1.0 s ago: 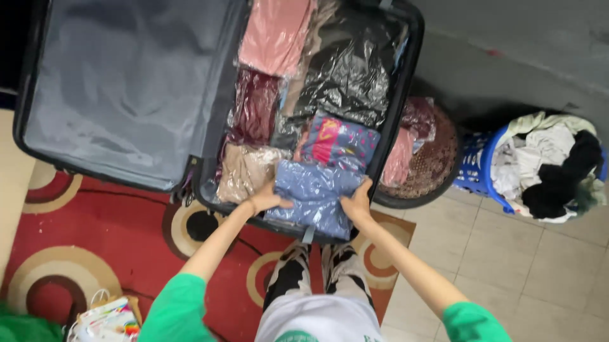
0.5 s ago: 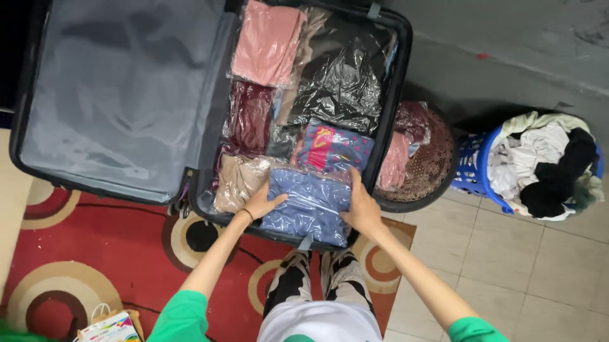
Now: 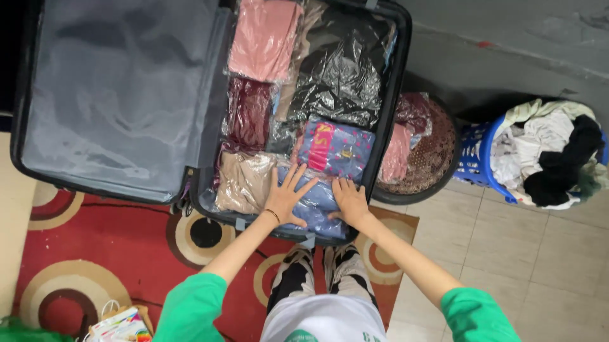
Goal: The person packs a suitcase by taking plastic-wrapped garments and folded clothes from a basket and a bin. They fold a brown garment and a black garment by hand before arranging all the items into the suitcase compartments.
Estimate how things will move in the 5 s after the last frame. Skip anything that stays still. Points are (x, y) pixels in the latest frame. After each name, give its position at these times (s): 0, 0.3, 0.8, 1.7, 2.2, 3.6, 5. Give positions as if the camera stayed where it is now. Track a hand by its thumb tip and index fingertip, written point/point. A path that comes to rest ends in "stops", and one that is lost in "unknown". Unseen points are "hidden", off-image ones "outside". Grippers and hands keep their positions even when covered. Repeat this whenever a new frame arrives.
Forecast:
pink garment in plastic wrap: (396, 153) (396, 153) (396, 153) (396, 153) (396, 153) (459, 163) (230, 136)
left hand: (302, 229)/(315, 176) (306, 237)/(315, 180) (322, 162)/(299, 144) (269, 169)/(267, 154) (266, 193)/(251, 157) (385, 199)/(383, 188) (240, 145)/(225, 117)
right hand: (331, 220)/(335, 182) (329, 216)/(334, 176) (328, 185)/(317, 144) (303, 215)/(300, 187) (296, 231)/(283, 197) (446, 170)/(453, 162) (233, 141)/(234, 114)

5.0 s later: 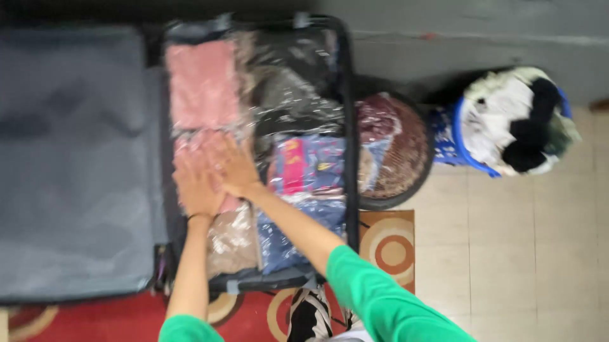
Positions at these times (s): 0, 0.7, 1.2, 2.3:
pink garment in plastic wrap: (207, 169) (193, 174) stops
small beige garment in plastic wrap: (364, 171) (346, 166) (371, 169) (392, 193)
small maroon garment in plastic wrap: (378, 119) (378, 119) (378, 119) (407, 97)
left hand: (220, 175)/(197, 151) (389, 198)/(388, 184) (393, 190)/(377, 169) (389, 196)/(380, 184)
right hand: (212, 173)/(206, 145) (348, 169)/(373, 161) (369, 175)/(367, 161) (406, 103)/(414, 102)

